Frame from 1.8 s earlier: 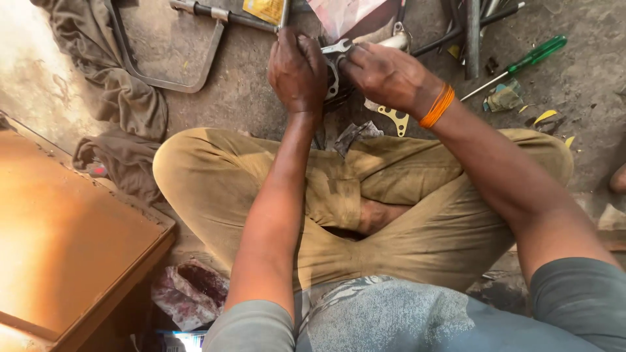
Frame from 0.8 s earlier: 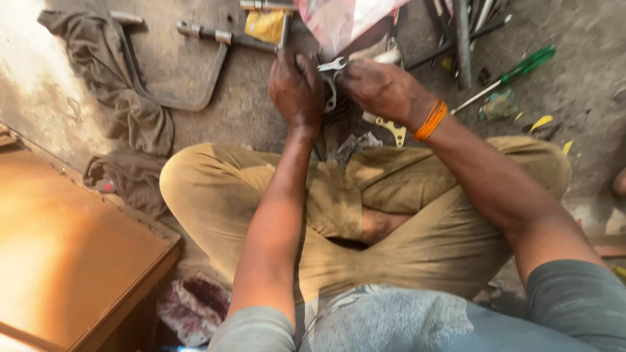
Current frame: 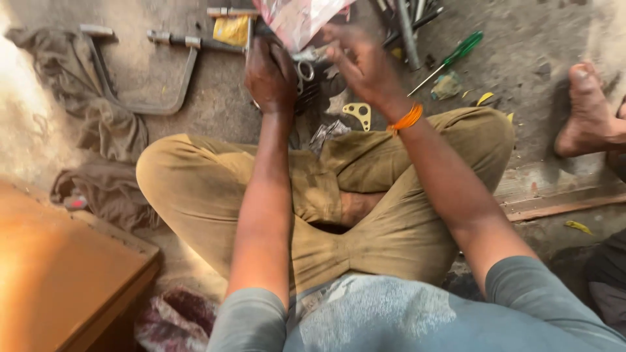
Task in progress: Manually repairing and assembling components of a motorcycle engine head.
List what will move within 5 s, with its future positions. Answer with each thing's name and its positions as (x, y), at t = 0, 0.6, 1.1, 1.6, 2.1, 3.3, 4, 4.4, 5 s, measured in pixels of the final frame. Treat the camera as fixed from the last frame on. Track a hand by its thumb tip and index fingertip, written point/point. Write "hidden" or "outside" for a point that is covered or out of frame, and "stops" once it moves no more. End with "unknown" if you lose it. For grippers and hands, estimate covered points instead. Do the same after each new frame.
motorcycle cylinder head with intake pipe: (298, 80) (291, 77) (293, 77) (295, 76) (299, 76) (284, 75) (276, 70) (269, 75) (282, 104)
left hand: (273, 44)/(273, 46) (265, 41)/(263, 38) (269, 47)/(267, 31) (292, 54)/(289, 39) (301, 54)/(294, 39) (308, 62)/(301, 48) (311, 58)/(298, 50) (309, 65)/(299, 56) (317, 90)/(307, 78)
right hand: (328, 49)/(323, 29) (339, 53)/(331, 53) (331, 48)/(325, 48) (321, 47)/(321, 44) (324, 49)/(328, 47) (318, 57)/(325, 48) (318, 63)/(326, 60) unknown

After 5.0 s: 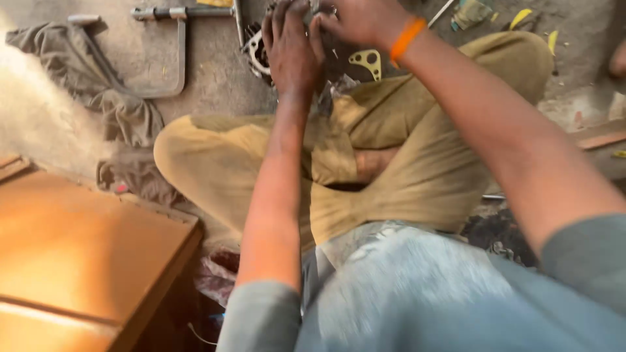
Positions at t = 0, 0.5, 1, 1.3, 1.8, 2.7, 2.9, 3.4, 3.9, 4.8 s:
motorcycle cylinder head with intake pipe: (279, 47) (262, 13) (272, 8) outside outside outside outside outside outside outside
small silver spanner: hidden (332, 34) (344, 40) stops
left hand: (315, 21)/(301, 6) (316, 39)/(314, 31) (260, 49)/(254, 53) (252, 32)/(233, 13) (299, 20)/outside (300, 17)/outside (300, 17)/outside (301, 20)/outside stops
right hand: (322, 19)/(328, 11) (337, 9)/(334, 4) outside outside outside outside outside outside stops

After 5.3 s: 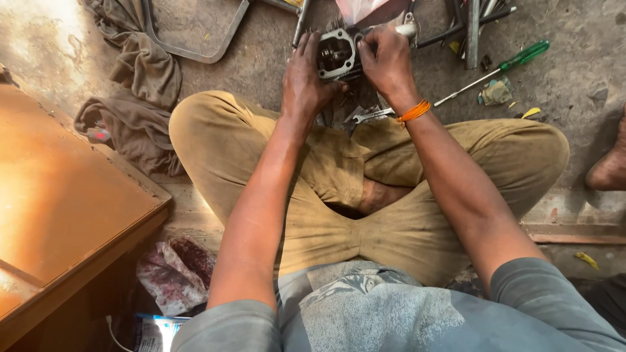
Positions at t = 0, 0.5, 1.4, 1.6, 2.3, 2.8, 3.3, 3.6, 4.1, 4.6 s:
motorcycle cylinder head with intake pipe: (339, 57) (338, 64) (336, 66) (333, 69) (329, 70) (327, 79) (331, 62) (334, 59) (344, 75) (345, 61)
left hand: (343, 91)/(316, 31) (342, 93)/(317, 35) (342, 97)/(311, 35) (305, 75)/(291, 52) (288, 75)/(292, 76) (297, 69)/(288, 75) (288, 43)/(286, 54) (290, 32)/(289, 45) (316, 33)/(313, 29) (319, 35)/(320, 39)
right hand: (361, 45)/(366, 50) (359, 49)/(366, 53) (346, 75)/(362, 58) (347, 79)/(362, 62) (343, 83)/(359, 64) (348, 83)/(362, 68) (387, 47)/(379, 49) (408, 38)/(390, 43) (428, 91)/(402, 78) (422, 55)/(406, 48)

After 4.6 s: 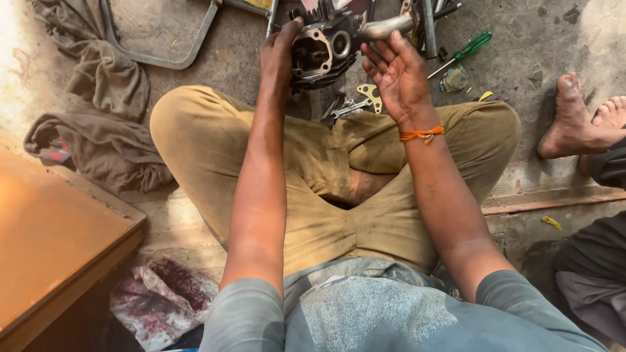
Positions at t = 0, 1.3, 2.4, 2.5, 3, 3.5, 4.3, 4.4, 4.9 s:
motorcycle cylinder head with intake pipe: (323, 51) (319, 45) (333, 65) (339, 70) (349, 93) (343, 98) (346, 98) (347, 96) (351, 100)
steel camshaft with bearing: hidden (292, 101) (313, 128) (337, 139) (393, 87) (372, 68) (367, 76) (368, 70) (370, 81)
left hand: (295, 27)/(293, 34) (296, 26)/(255, 10) (325, 67)/(295, 34) (328, 63)/(310, 45) (341, 76)/(338, 83) (348, 69)/(333, 84) (351, 71)/(340, 85) (350, 69)/(337, 85) (357, 83)/(336, 76)
right hand: (399, 36)/(381, 32) (300, 108)/(306, 97) (315, 137)/(315, 130) (339, 143)/(338, 134) (395, 91)/(409, 66) (368, 81)/(381, 53) (363, 95)/(373, 66) (370, 95)/(379, 69) (369, 94)/(374, 75)

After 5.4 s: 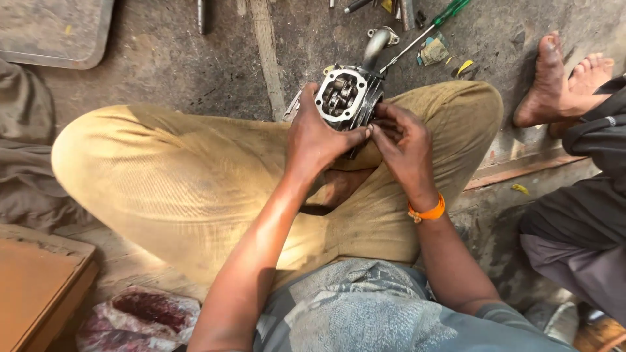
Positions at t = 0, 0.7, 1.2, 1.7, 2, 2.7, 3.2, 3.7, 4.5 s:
motorcycle cylinder head with intake pipe: (347, 98) (339, 106) stops
left hand: (366, 133)/(319, 90) (307, 96)/(309, 94) (311, 96)/(310, 95) (309, 96)/(309, 96) (306, 91)/(310, 94) (302, 92)/(308, 94) (304, 95)/(310, 96) (312, 106)/(311, 94) (308, 109)/(308, 96)
right hand: (372, 128)/(379, 106) (362, 122)/(367, 101) (360, 112)/(365, 106) (356, 121)/(361, 97) (365, 118)/(368, 103) (362, 127)/(365, 107) (358, 128)/(363, 108) (360, 121)/(364, 107) (357, 127)/(359, 108)

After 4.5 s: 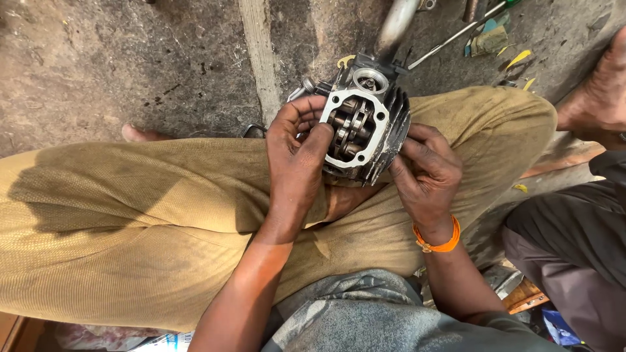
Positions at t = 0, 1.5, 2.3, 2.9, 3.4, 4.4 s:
motorcycle cylinder head with intake pipe: (362, 127) (344, 95) (354, 239) (392, 99) (324, 52) (329, 0)
steel camshaft with bearing: hidden (339, 83) (362, 272) hidden hidden hidden
left hand: (327, 127)/(328, 104) (334, 105)/(315, 65) (360, 267)/(387, 230) (338, 93)/(300, 74) outside (277, 12)/outside
right hand: (385, 155)/(394, 133) (426, 155)/(418, 125) (382, 237)/(384, 215) (387, 175)/(390, 156) (331, 122)/(380, 92) (393, 53)/(395, 33)

